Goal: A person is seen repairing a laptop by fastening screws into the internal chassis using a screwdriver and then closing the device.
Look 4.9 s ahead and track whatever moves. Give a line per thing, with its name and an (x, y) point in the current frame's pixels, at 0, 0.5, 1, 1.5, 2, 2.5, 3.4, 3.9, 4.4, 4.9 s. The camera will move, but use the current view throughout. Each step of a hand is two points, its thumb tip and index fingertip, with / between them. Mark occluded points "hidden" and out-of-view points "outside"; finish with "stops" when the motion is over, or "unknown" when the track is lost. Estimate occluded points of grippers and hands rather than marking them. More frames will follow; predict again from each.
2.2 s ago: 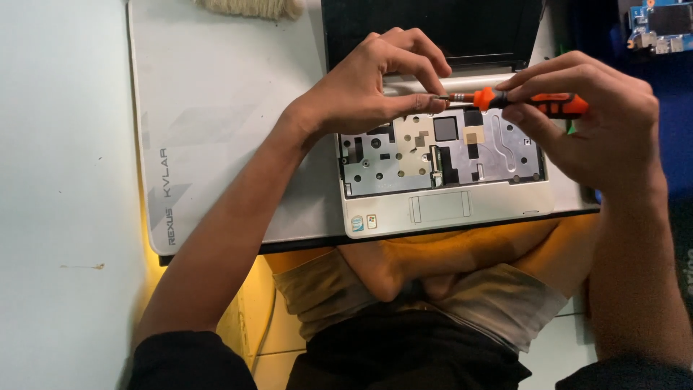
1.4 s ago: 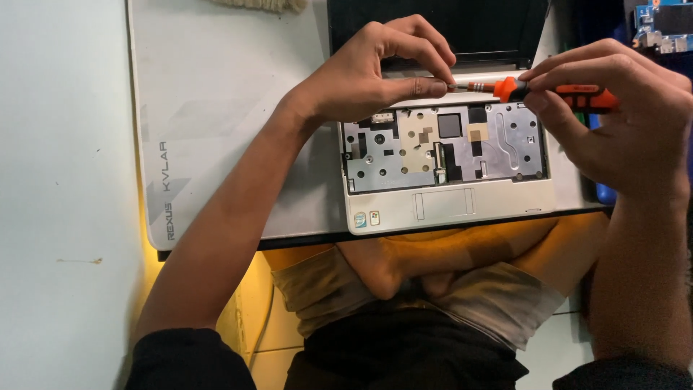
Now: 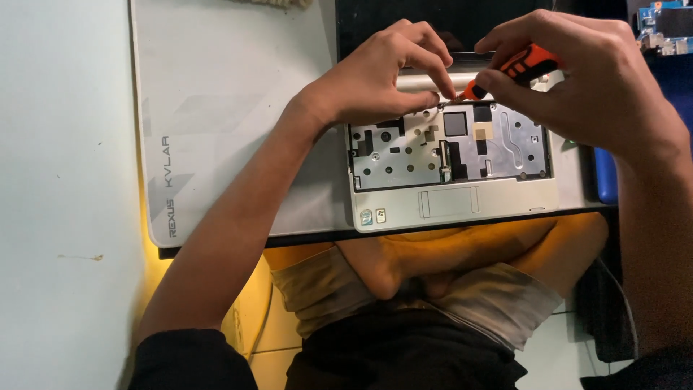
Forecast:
orange and black screwdriver: (505, 76) (498, 76) (486, 74) (486, 70) (473, 74) (471, 62) (467, 51) (465, 88) (487, 67) (479, 77)
left hand: (436, 101)/(446, 99) (435, 100)/(444, 100) (437, 101)/(438, 99) (425, 100)/(445, 92) (449, 111)/(457, 89) (449, 102)/(462, 82) (457, 100)/(466, 85) (468, 112)/(471, 86) (457, 107)/(456, 95) (444, 111)/(461, 87)
right hand: (491, 78)/(496, 38) (486, 78)/(486, 39) (474, 74)/(464, 34) (477, 87)/(476, 54) (453, 61)/(529, 88) (458, 53)/(499, 53) (463, 53)/(505, 61) (453, 43)/(516, 63) (464, 51)/(526, 79) (467, 72)/(519, 83)

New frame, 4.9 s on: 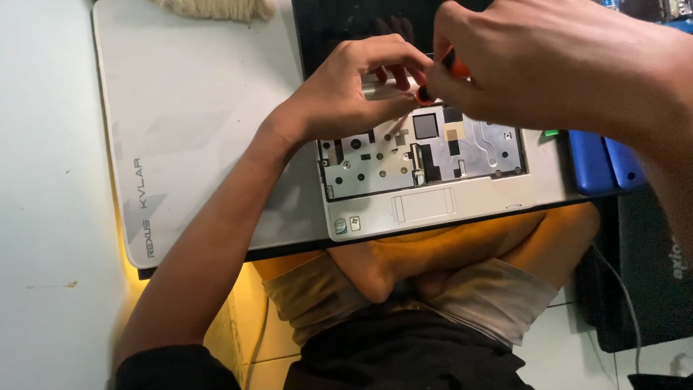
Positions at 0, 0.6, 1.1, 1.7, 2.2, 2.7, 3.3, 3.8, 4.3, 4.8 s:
orange and black screwdriver: (448, 67) (450, 66) (445, 62) (446, 67) (465, 58) (459, 61) (456, 68) (434, 73) (429, 82) (428, 63)
left hand: (417, 104)/(431, 78) (436, 113)/(431, 83) (426, 105)/(428, 78) (434, 103)/(428, 80) (425, 95)/(432, 74) (424, 94)/(432, 74) (424, 93)/(430, 76) (418, 96)/(427, 71) (430, 104)/(428, 89) (435, 107)/(421, 80)
right hand: (436, 63)/(490, 70) (416, 48)/(497, 72) (432, 61)/(475, 48) (436, 42)/(484, 55) (463, 72)/(471, 33) (457, 67)/(470, 36) (460, 70)/(470, 47) (445, 71)/(473, 54) (443, 54)/(468, 50) (417, 68)/(439, 45)

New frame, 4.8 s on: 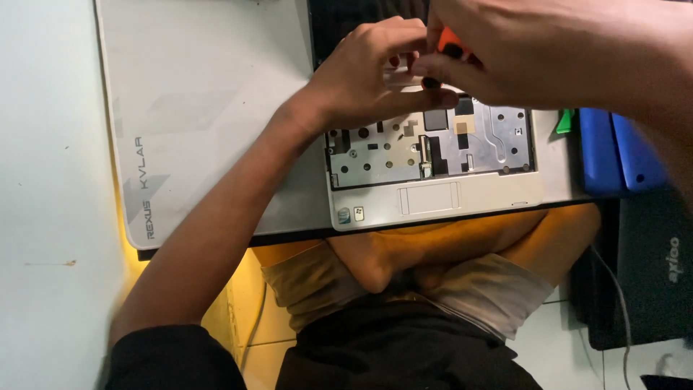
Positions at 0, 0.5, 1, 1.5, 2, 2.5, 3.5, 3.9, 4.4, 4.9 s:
orange and black screwdriver: (444, 54) (444, 76) (466, 73) (464, 66) (451, 71) (455, 65) (452, 86) (445, 89) (470, 116) (473, 108)
left hand: (449, 100)/(437, 71) (454, 111)/(440, 90) (444, 100)/(448, 80) (438, 100)/(431, 74) (404, 77)/(410, 73) (409, 83)/(405, 76) (401, 84)/(404, 76) (363, 48)/(383, 40) (379, 82)/(381, 84) (401, 102)/(392, 98)
right hand: (433, 59)/(457, 36) (483, 58)/(488, 48) (440, 55)/(531, 72) (438, 53)/(497, 48) (450, 60)/(486, 38) (445, 67)/(475, 47) (456, 93)/(462, 75) (441, 96)/(453, 76) (455, 124)/(463, 105) (462, 119)/(470, 97)

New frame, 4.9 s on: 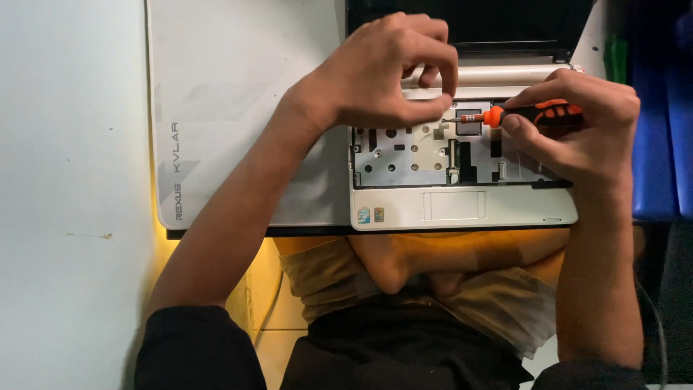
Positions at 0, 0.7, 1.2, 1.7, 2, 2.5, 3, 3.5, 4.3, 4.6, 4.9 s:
orange and black screwdriver: (518, 116) (521, 111) (529, 104) (534, 94) (512, 100) (427, 113) (403, 120) (383, 132) (380, 132) (381, 129) (381, 140)
left hand: (443, 103)/(434, 98) (445, 106)/(441, 105) (459, 101)/(455, 96) (457, 89)/(461, 74) (446, 59)/(462, 58) (435, 49)/(461, 52) (434, 47)/(462, 47) (443, 51)/(471, 50) (442, 41)/(474, 50) (439, 54)/(467, 53) (437, 51)/(469, 49)
right hand: (505, 126)/(516, 104) (504, 118)/(523, 97) (513, 119)/(536, 90) (541, 108)/(552, 78) (509, 99)/(519, 79) (420, 121)/(427, 97) (399, 130)/(398, 110) (377, 143)/(383, 115) (389, 145)/(389, 100) (386, 130)/(392, 99) (371, 137)/(393, 110)

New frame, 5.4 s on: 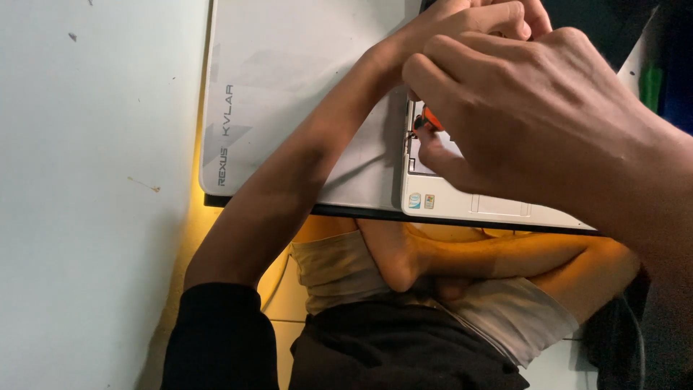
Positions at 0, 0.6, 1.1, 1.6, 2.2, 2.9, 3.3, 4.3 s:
orange and black screwdriver: (429, 118) (445, 105) (446, 101) (447, 90) (454, 97) (437, 103) (451, 106) (448, 112)
left hand: (519, 36)/(540, 44) (515, 28)/(530, 44) (514, 30)/(541, 39) (514, 30)/(536, 44) (522, 18)/(544, 36) (525, 27)/(547, 38) (527, 28)/(548, 31) (523, 31)/(547, 41)
right hand: (435, 121)/(465, 97) (425, 94)/(474, 72) (445, 76)/(481, 56) (435, 77)/(493, 72) (427, 73)/(480, 49) (409, 82)/(464, 68) (426, 84)/(473, 56) (426, 89)/(509, 98)

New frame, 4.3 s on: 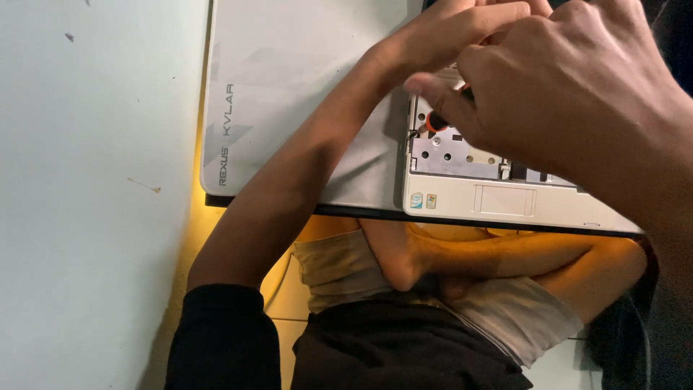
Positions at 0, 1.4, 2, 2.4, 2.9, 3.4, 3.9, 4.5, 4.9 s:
orange and black screwdriver: (448, 109) (436, 103) (448, 112) (446, 105) (433, 112) (539, 112) (560, 111) (553, 112) (579, 112)
left hand: (523, 26)/(547, 36) (511, 29)/(538, 34) (517, 31)/(539, 44) (522, 30)/(548, 44) (515, 36)/(539, 42) (512, 42)/(536, 55) (509, 48)/(534, 60) (508, 55)/(535, 63) (496, 107)/(515, 95)
right hand: (426, 87)/(510, 94) (412, 91)/(481, 66) (433, 84)/(492, 82) (409, 104)/(476, 63) (425, 138)/(451, 93) (522, 120)/(538, 90) (556, 109)/(576, 95) (551, 110)/(573, 97) (585, 109)/(603, 99)

